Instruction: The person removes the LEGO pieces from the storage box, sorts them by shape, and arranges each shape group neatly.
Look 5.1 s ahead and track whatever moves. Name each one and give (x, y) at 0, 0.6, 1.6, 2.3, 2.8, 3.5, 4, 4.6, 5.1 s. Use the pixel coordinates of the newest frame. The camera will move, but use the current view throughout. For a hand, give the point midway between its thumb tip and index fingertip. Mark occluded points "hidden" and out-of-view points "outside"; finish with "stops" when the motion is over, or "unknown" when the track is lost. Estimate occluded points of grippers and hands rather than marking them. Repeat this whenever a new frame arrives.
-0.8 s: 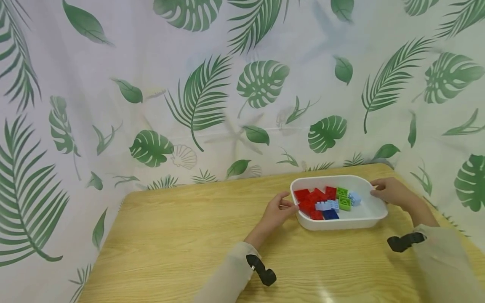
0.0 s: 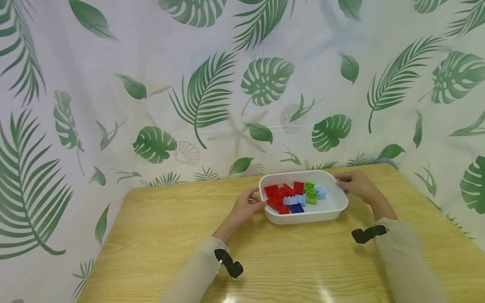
white plastic storage box: (303, 196) (279, 194) stops
light blue square LEGO brick: (289, 201) (289, 201) (289, 201) (289, 201) (289, 201) (269, 193) (267, 194) (258, 186) (222, 185)
left hand: (269, 192) (248, 190) (258, 185) (269, 191) (270, 192) (268, 196) (267, 196) (260, 186) (228, 184)
right hand: (334, 178) (313, 176) stops

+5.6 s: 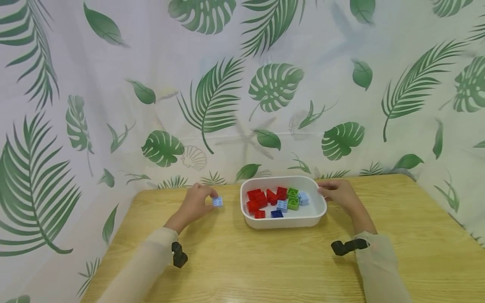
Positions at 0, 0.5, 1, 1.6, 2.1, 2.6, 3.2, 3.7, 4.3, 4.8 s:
left hand: (227, 198) (232, 199) (232, 199) (234, 192) (259, 187) (285, 193) (290, 199) (290, 201) (290, 201) (290, 196)

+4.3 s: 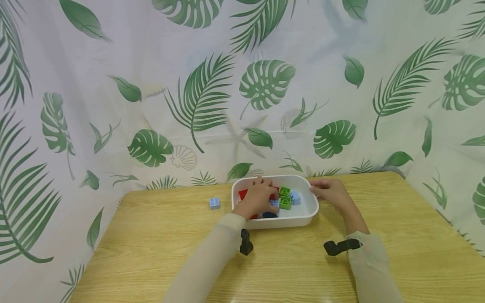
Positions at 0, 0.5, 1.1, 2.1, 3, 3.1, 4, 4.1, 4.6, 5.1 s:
light blue square LEGO brick: (274, 204) (274, 199) (250, 187) (205, 196) hidden hidden (205, 202) stops
left hand: (283, 200) (282, 195) (259, 183) (218, 191) unknown

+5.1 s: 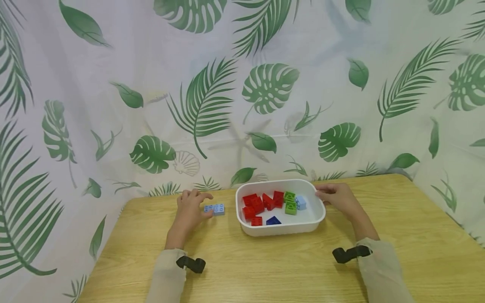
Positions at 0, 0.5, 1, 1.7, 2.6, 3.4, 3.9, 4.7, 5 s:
dark blue LEGO brick: (273, 221) (273, 221) (273, 221) (273, 221) (279, 220) (277, 217) (276, 216) (267, 197) (242, 194)
left hand: (223, 199) (239, 196) (264, 196) (276, 208) (283, 210) (282, 211) (280, 210) (273, 193) (252, 190)

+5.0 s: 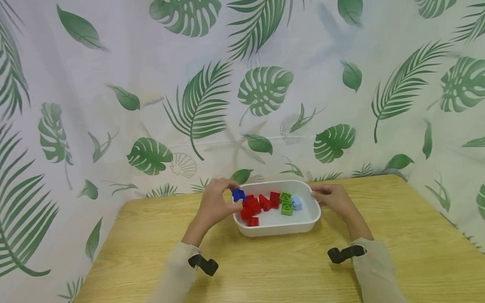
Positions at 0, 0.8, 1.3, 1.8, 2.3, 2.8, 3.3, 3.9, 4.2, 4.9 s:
dark blue LEGO brick: (239, 195) (191, 215) (195, 214) stops
left hand: (248, 191) (207, 209) (210, 209) (212, 207) (213, 207) (213, 207) (216, 200) (249, 192) (270, 191) (293, 199)

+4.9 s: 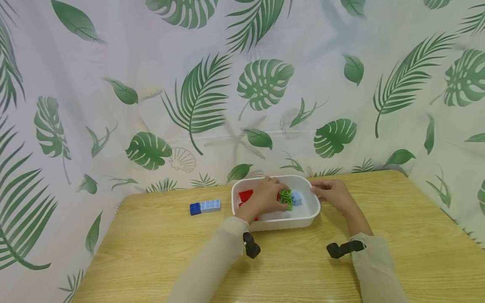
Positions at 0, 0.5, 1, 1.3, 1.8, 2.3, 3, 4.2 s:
lime green LEGO brick: (287, 203) (287, 203) (287, 203) (286, 203) (279, 207) (274, 203) (247, 189) (185, 200)
left hand: (292, 195) (295, 200) (294, 202) (292, 203) (286, 205) (279, 200) (252, 186) (195, 195)

